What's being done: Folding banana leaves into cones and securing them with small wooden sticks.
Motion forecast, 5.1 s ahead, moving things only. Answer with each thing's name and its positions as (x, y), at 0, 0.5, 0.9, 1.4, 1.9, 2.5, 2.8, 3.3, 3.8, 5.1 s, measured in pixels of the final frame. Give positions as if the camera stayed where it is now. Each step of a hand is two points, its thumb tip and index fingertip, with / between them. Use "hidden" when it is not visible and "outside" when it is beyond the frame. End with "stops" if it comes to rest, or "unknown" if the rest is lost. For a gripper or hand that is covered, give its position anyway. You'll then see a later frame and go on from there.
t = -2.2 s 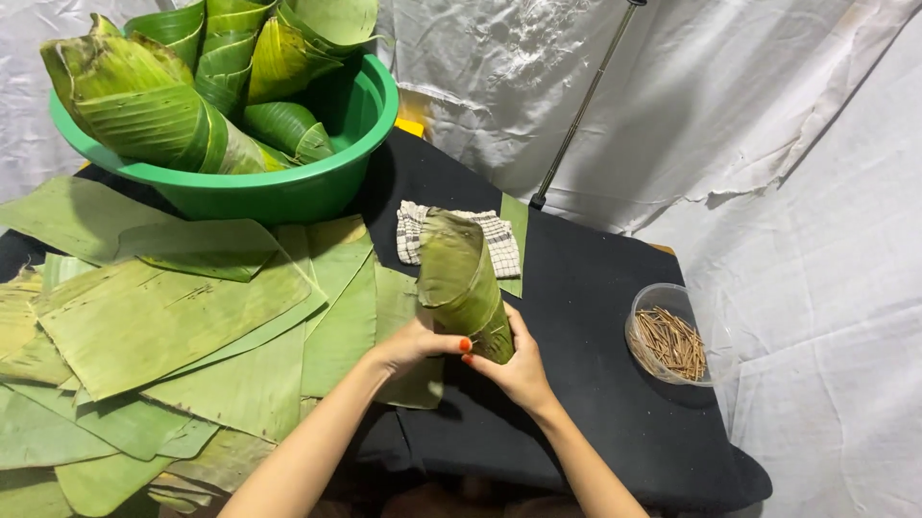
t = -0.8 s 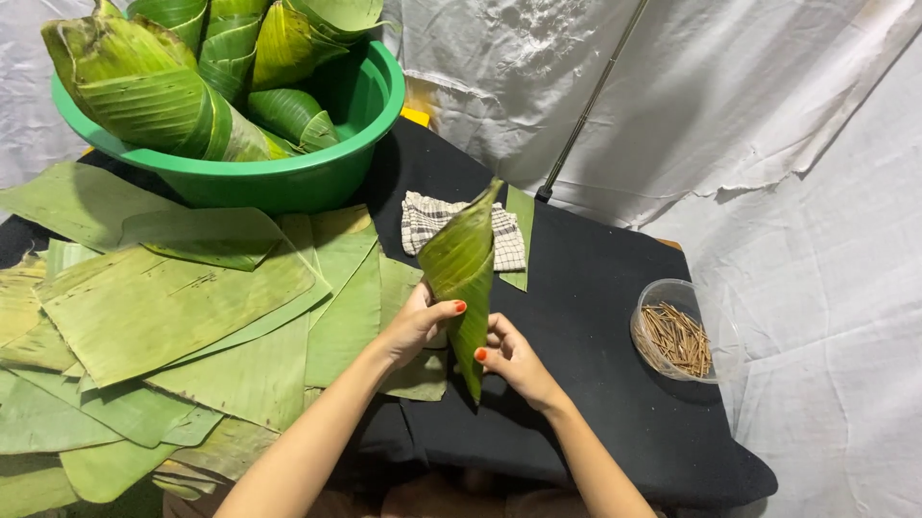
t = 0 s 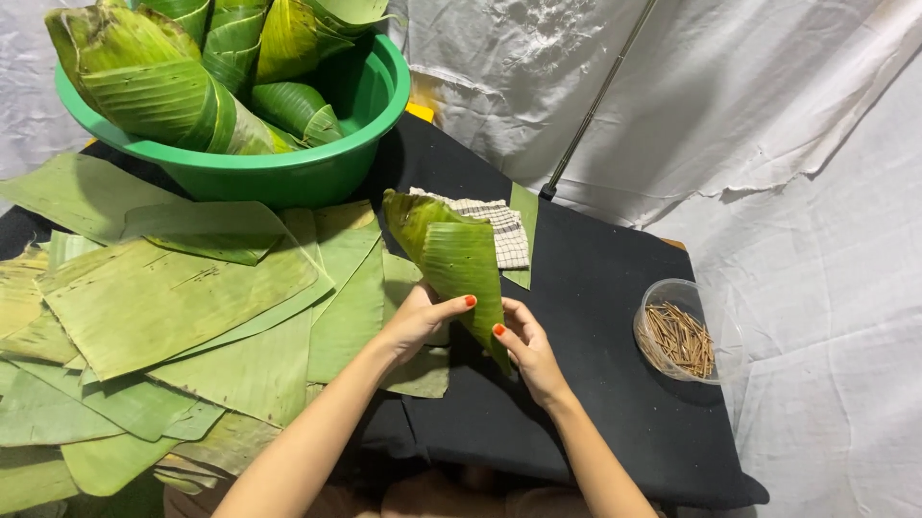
rolled banana leaf cone: (458, 270) (465, 269) (465, 274) (465, 266) (494, 271) (502, 273) (502, 270) (511, 265) (497, 270) outside
left hand: (471, 304)/(460, 268) (478, 307)/(459, 264) (473, 300)/(460, 276) (478, 310)/(468, 276) (482, 307)/(484, 278) (485, 321)/(484, 285) (485, 320)/(480, 275) (484, 323)/(480, 269) (482, 310)/(477, 272) outside
right hand: (495, 326)/(491, 302) (482, 336)/(503, 309) (488, 325)/(503, 310) (476, 341)/(501, 314) (490, 328)/(516, 291) (504, 320)/(522, 286) (500, 322)/(525, 282) (500, 330)/(519, 283) (498, 326)/(512, 281) outside

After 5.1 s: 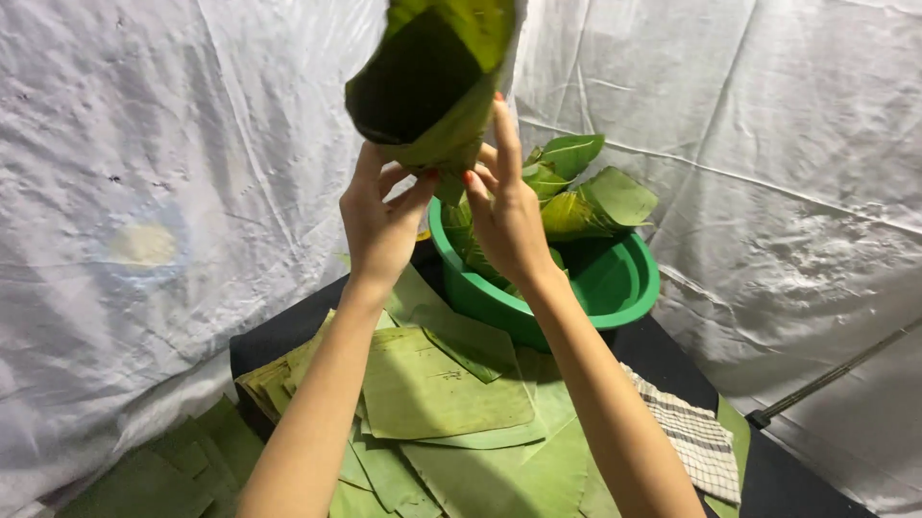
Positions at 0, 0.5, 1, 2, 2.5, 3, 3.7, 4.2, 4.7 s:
rolled banana leaf cone: (432, 94) (458, 190) (481, 221) stops
light green speckled banana leaf: (475, 482) (475, 482) (475, 482) (475, 482) (475, 482) (475, 482) (475, 482) (470, 443) (463, 392)
left hand: (432, 173)/(404, 128) (472, 262)/(420, 222) (483, 278)/(486, 247) (420, 345)/(425, 309) (444, 414)/(438, 383) (464, 464)/(447, 398) outside/(495, 455) (426, 459)/(483, 440) (441, 412)/(443, 418)
right hand: (470, 171)/(505, 99) (469, 240)/(480, 174) (473, 268)/(532, 192) (529, 288)/(565, 241) (576, 448)/(586, 425) (569, 466)/(577, 450) (562, 469)/(573, 449) (559, 471)/(571, 449) (566, 474)/(581, 446)

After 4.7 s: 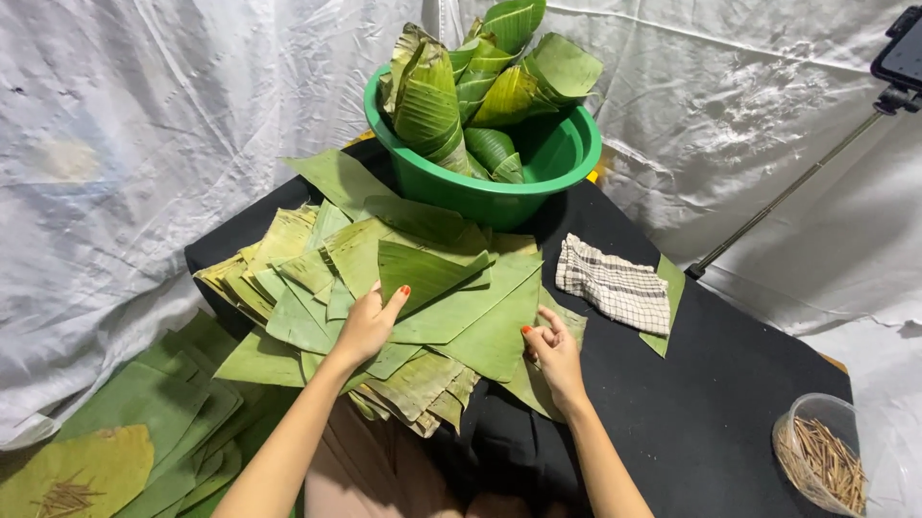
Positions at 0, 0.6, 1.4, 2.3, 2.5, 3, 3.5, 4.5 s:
long split banana leaf: (545, 367) (545, 367) (545, 367) (557, 354) (556, 359) (570, 346) (563, 331) (798, 363)
light green speckled banana leaf: (425, 275) (431, 316) (399, 359) stops
yellowish rectangular banana leaf: (389, 248) (389, 248) (389, 248) (389, 248) (407, 265) (414, 269) (367, 262) (366, 274)
left hand: (403, 292)/(408, 299) (420, 306)/(438, 275) (363, 275)/(355, 248) (368, 272)/(336, 237) (372, 266)/(315, 224) (361, 266)/(352, 259) (317, 256)/(300, 237) (571, 333)/(572, 336)
right hand: (524, 332)/(538, 309) (526, 296)/(527, 288) (564, 306)/(569, 301) (568, 338)/(571, 332) (560, 347)/(559, 342) (577, 352)/(577, 343) (606, 343)/(616, 334) (921, 228)/(904, 173)

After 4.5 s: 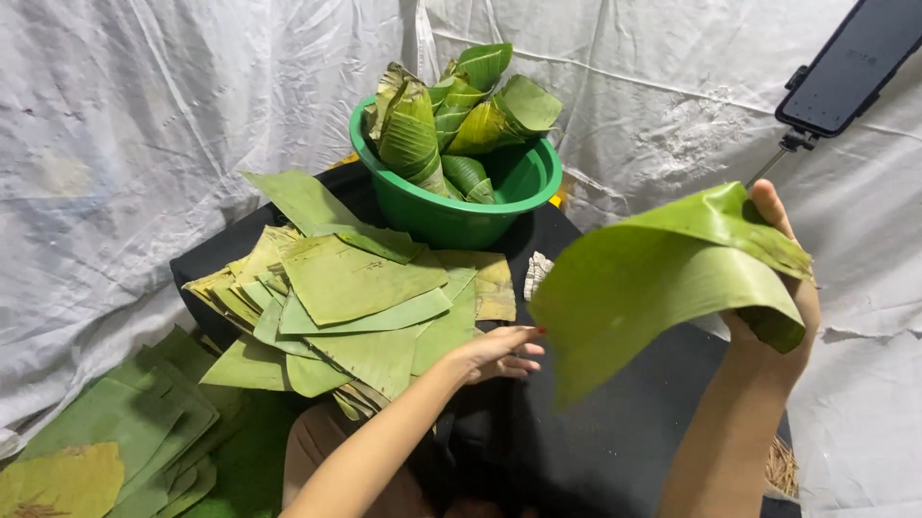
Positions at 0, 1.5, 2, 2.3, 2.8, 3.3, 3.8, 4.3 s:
long split banana leaf: (663, 281) (419, 248) stops
smooth green banana leaf piece: (444, 334) (444, 334) (444, 343) (450, 338) (549, 313) (544, 219) (419, 296) (430, 296)
left hand: (539, 328)/(540, 336) (393, 309)/(388, 285) (386, 301)/(384, 280) (383, 299)/(382, 279) (380, 300)/(378, 279) (383, 262)/(453, 287) (345, 287)/(330, 254) (344, 294)/(350, 274)
right hand: (776, 226)/(763, 187) (467, 354)/(470, 372) (467, 343)/(463, 362) (471, 337)/(466, 355) (626, 306)/(611, 291) (616, 250)/(597, 236) (523, 344)/(524, 334) (530, 333)/(539, 332)

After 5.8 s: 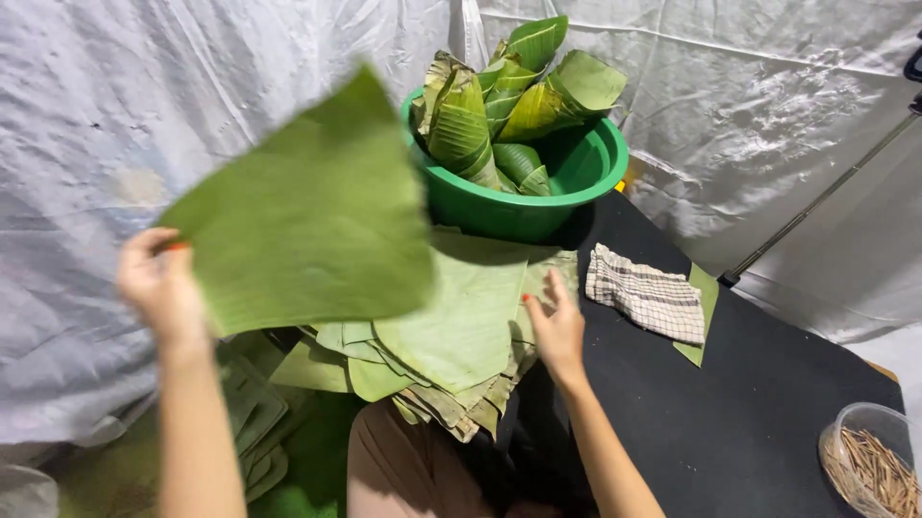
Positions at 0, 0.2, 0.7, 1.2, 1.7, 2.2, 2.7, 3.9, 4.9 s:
smooth green banana leaf piece: (310, 223) (448, 283) (471, 326) (479, 326) (458, 316) (478, 333) (631, 373) (682, 414) (682, 414)
checkered cloth: (645, 295) (645, 295) (645, 295) (645, 295) (645, 295) (645, 295) (645, 295) (699, 255) (735, 428)
left hand: (184, 253)/(171, 232) (334, 260)/(342, 243) (388, 272)/(399, 256) (461, 280)/(466, 276) (429, 289)/(395, 261) (395, 297)/(407, 257) (537, 366)/(562, 334) (605, 372)/(609, 343) (609, 373)/(617, 349)
right hand: (527, 300)/(553, 269) (575, 273)/(550, 267) (543, 321)/(559, 298) (545, 332)/(550, 316) (513, 357)/(521, 332) (547, 383)/(543, 377) (720, 422)/(724, 399) (731, 280)/(741, 263) (685, 395)/(706, 379)

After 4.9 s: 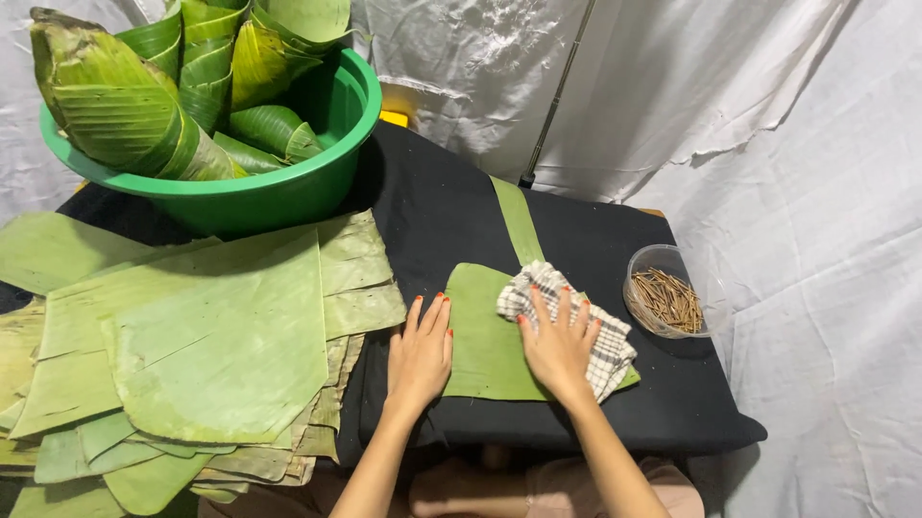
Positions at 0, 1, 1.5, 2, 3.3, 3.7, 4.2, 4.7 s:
checkered cloth: (568, 328) (521, 326) (518, 332) (531, 332) (513, 233) stops
left hand: (445, 333)/(447, 304) (444, 333)/(446, 302) (446, 333)/(445, 303) (444, 333)/(444, 301) (459, 334)/(438, 299) (448, 334)/(448, 322) (437, 335)/(455, 330) (449, 340)/(439, 307)
right hand: (519, 319)/(534, 294) (477, 322)/(478, 295) (472, 335)/(472, 305) (495, 334)/(487, 305) (556, 298)/(562, 274) (590, 318)/(592, 286) (630, 365)/(612, 363) (560, 304)/(543, 281)

